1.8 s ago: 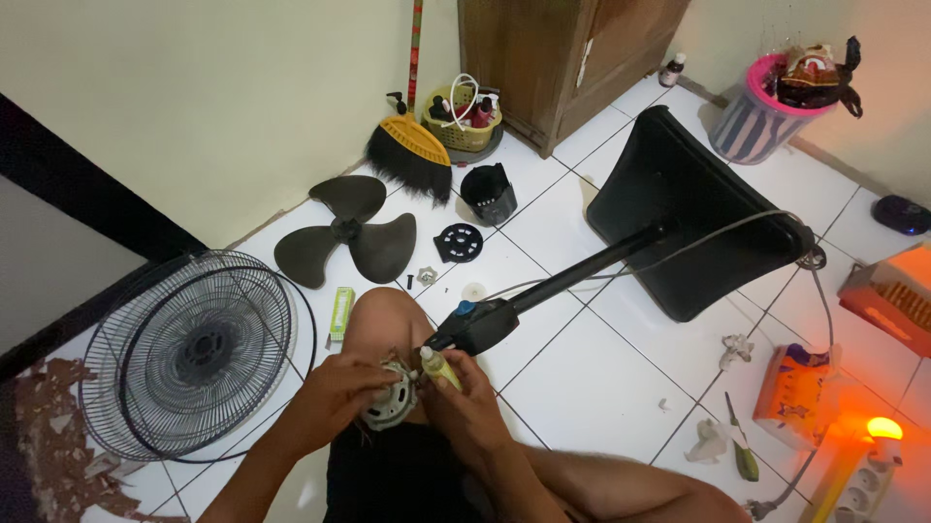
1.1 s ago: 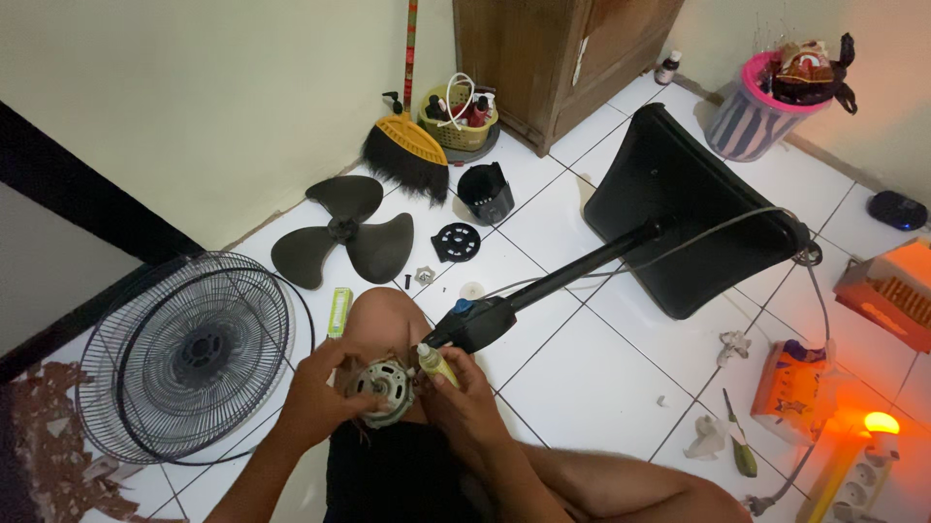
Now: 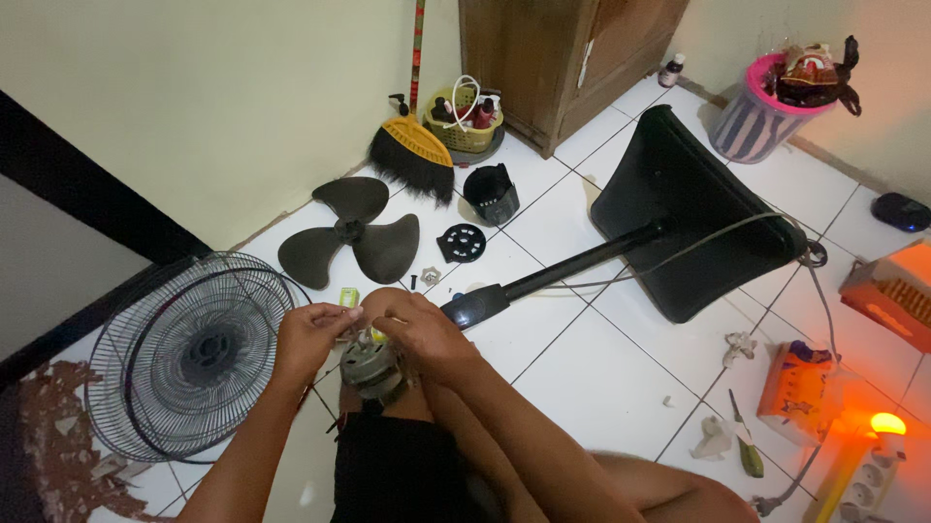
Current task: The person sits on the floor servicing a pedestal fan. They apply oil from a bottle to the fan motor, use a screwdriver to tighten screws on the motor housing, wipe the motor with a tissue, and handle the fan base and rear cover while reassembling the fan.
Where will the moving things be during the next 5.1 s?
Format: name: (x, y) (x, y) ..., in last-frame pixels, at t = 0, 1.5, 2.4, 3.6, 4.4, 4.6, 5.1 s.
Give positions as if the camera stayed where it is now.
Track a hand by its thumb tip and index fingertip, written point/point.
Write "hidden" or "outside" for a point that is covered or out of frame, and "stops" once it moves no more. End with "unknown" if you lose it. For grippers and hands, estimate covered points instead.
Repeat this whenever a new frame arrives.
black pedestal fan with exposed motor: (521, 288) (528, 270) (530, 282) (520, 283) (509, 282) stops
small yellowish oil bottle: (378, 334) (371, 324) (440, 372) (541, 358) stops
crumpled white tissue: (711, 439) (711, 439) (711, 439) (711, 439) (770, 432) (741, 394) (311, 388)
left hand: (371, 298)/(368, 303) (342, 305)/(335, 307) (347, 369)/(356, 355) (340, 412)/(340, 398) (318, 407)/(323, 384) (312, 407)/(325, 387) (307, 410)/(304, 392)
right hand: (391, 341)/(369, 320) (381, 344)/(366, 319) (438, 387)/(435, 361) (530, 359)/(539, 337) (432, 339)/(433, 306) (420, 341)/(436, 304) (344, 413)/(338, 394)

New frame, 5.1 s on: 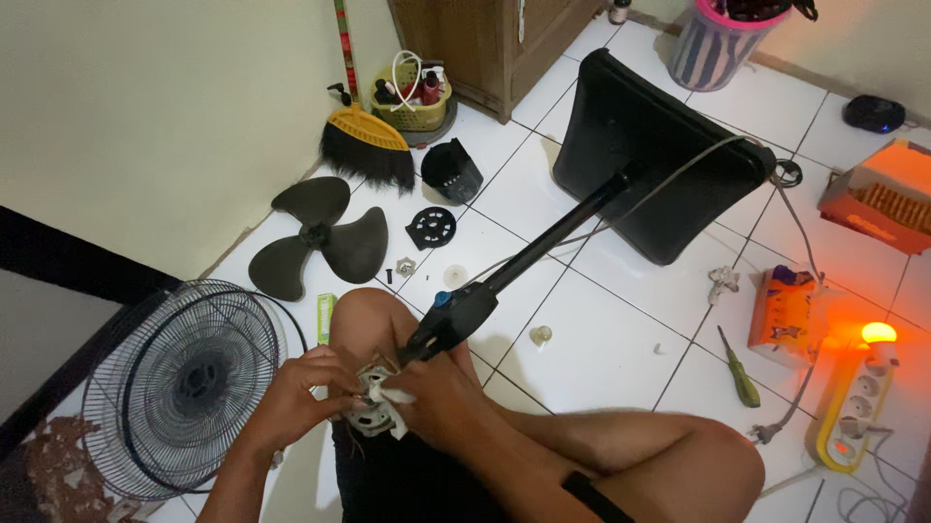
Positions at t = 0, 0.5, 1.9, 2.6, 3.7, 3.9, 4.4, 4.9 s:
crumpled white tissue: (383, 395) (377, 387) (378, 403) (431, 338) (475, 349) (435, 352) (399, 360) (383, 379)
left hand: (363, 409)/(357, 395) (363, 407)/(359, 392) (371, 399)/(368, 384) (374, 395)/(382, 379) (294, 345)/(329, 326) (358, 361)/(352, 330) (396, 363)/(400, 338) (390, 451)/(366, 361)
right hand: (393, 407)/(385, 392) (392, 396)/(379, 382) (381, 418)/(388, 410) (437, 340)/(432, 330) (476, 355)/(467, 347) (431, 359)/(431, 366) (410, 364)/(399, 347) (410, 407)/(394, 389)

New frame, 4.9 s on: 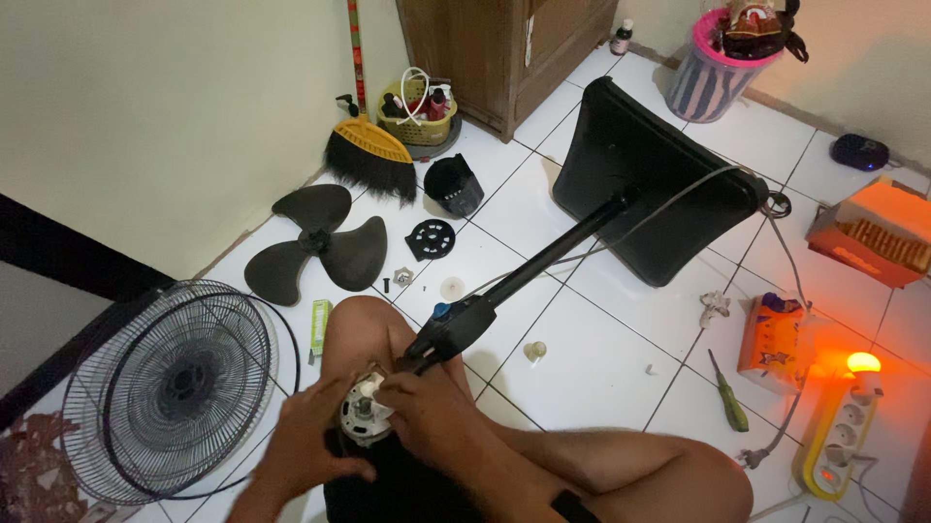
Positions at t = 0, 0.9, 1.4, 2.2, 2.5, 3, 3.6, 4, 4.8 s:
black pedestal fan with exposed motor: (502, 291) (506, 290) (507, 292) (506, 290) (505, 290) (507, 287) (506, 286) (499, 284) (552, 204)
crumpled white tissue: (371, 391) (356, 394) (371, 397) (351, 405) (332, 484) (335, 468) hidden hidden outside
left hand: (373, 467)/(352, 373) (394, 439)/(342, 367) (393, 444)/(340, 372) (381, 452)/(357, 384) (372, 446)/(352, 394) (374, 452)/(347, 387) (371, 465)/(336, 380) (364, 463)/(325, 382) (369, 345)/(284, 215)
right hand: (395, 421)/(380, 403) (374, 386)/(360, 382) (387, 400)/(382, 397) (391, 428)/(374, 412) (373, 451)/(362, 448) (386, 455)/(380, 449) (546, 410)/(537, 393) (470, 316)/(453, 291) (499, 253)/(505, 194)

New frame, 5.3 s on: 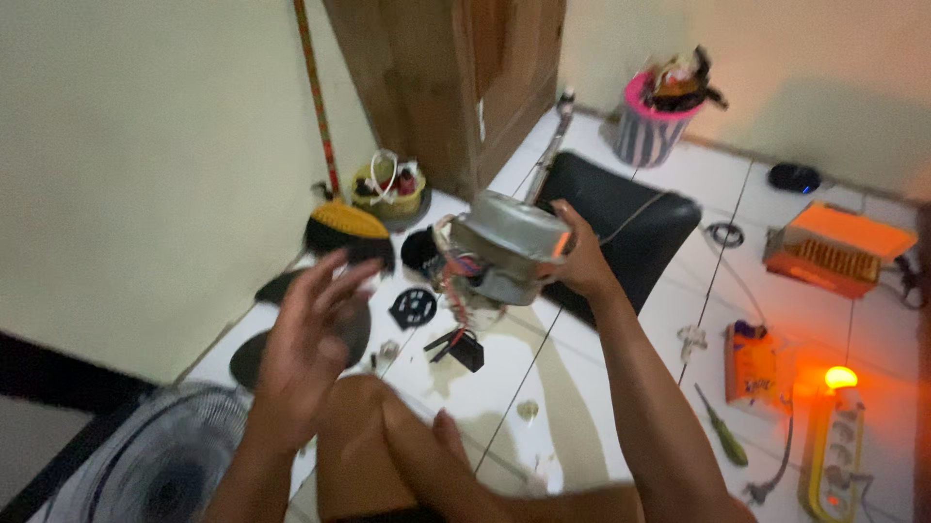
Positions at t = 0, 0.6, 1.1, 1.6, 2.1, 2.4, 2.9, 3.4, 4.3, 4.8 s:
black pedestal fan with exposed motor: (541, 264) (584, 216) (601, 183) (595, 195) (595, 195) (589, 205) (583, 211) (568, 238) (580, 247) (590, 238)
small yellowish oil bottle: (527, 410) (527, 410) (527, 410) (527, 410) (527, 410) (527, 410) (640, 381) (678, 299) stops
green-handled screwdriver: (723, 433) (723, 433) (723, 433) (723, 433) (723, 433) (723, 433) (723, 433) (723, 433) (760, 399) (666, 392)
left hand: (343, 337)/(336, 258) (320, 365)/(306, 333) (457, 378)/(466, 351) (507, 356)/(509, 317) (563, 265)/(546, 231) (605, 238)/(616, 179) (610, 218)/(592, 206) (587, 248)/(566, 245) (504, 220)/(495, 189) (578, 187)/(587, 162)
right hand: (521, 268)/(537, 204) (570, 209)/(578, 164) (599, 141)/(575, 140) (629, 394)/(624, 403) (611, 432)/(619, 426) (554, 445)/(572, 381) (624, 378)/(642, 359) (705, 353)/(714, 326) (761, 377)/(774, 374) (659, 367)/(656, 363)

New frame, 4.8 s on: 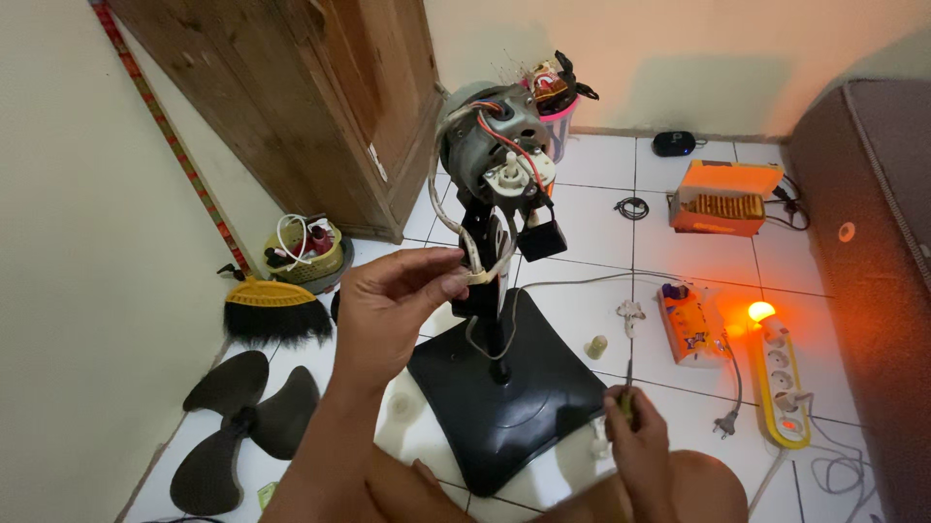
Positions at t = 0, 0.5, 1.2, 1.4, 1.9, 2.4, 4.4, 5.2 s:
black pedestal fan with exposed motor: (490, 320) (492, 319) (490, 315) (490, 315) (490, 315) (492, 315) (512, 305) (509, 302)
green-handled screwdriver: (627, 402) (612, 404) (618, 255) (673, 221) (643, 221) (640, 169) (686, 200) (684, 190)
left hand: (456, 283)/(458, 253) (470, 294)/(490, 253) (480, 286)/(501, 259) (486, 269)/(499, 237) (459, 281)/(469, 248) (467, 286)/(464, 245) unknown
right hand: (607, 402)/(604, 397) (583, 399)/(585, 391) (567, 239)/(568, 216) (622, 200)/(610, 182) (620, 193)/(599, 186) (622, 146)/(606, 157) (604, 207)/(590, 164) (610, 195)/(589, 155)

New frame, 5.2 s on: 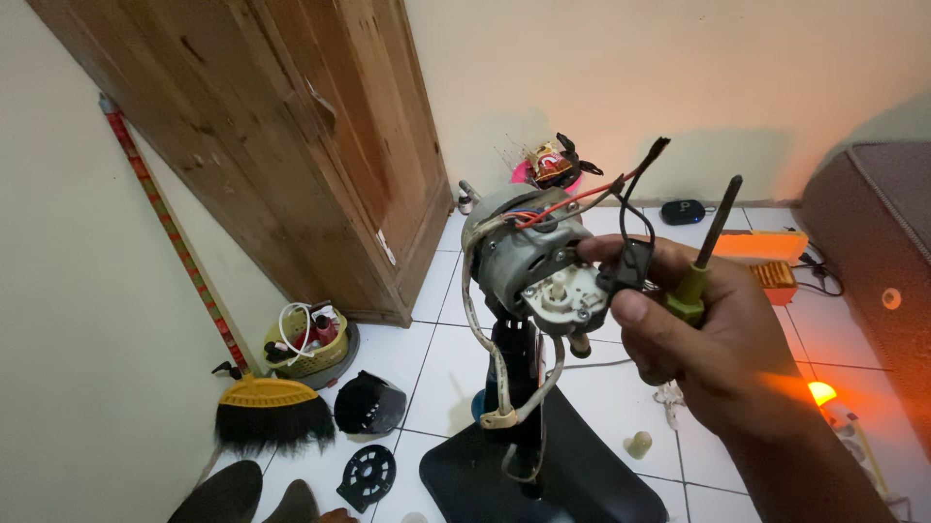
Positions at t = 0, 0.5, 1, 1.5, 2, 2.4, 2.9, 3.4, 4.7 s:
black pedestal fan with exposed motor: (524, 424) (522, 433) (517, 446) (519, 432) (533, 469) (533, 469) (516, 437) stops
green-handled screwdriver: (692, 283) (686, 252) (673, 245) (653, 251) (702, 344) (697, 341) (633, 339) (661, 274) (629, 300)
small metal screw: hidden hidden (541, 283) (533, 299) (589, 345) (596, 331) (587, 316) (610, 275) (572, 281)
right hand: (620, 303)/(593, 259) (625, 264)/(598, 208) (598, 264)/(581, 225) (588, 276)/(575, 239) (618, 358)/(612, 323) (624, 339)/(612, 328) (615, 322)/(601, 327) (630, 267)/(618, 278) (588, 295)/(592, 278)

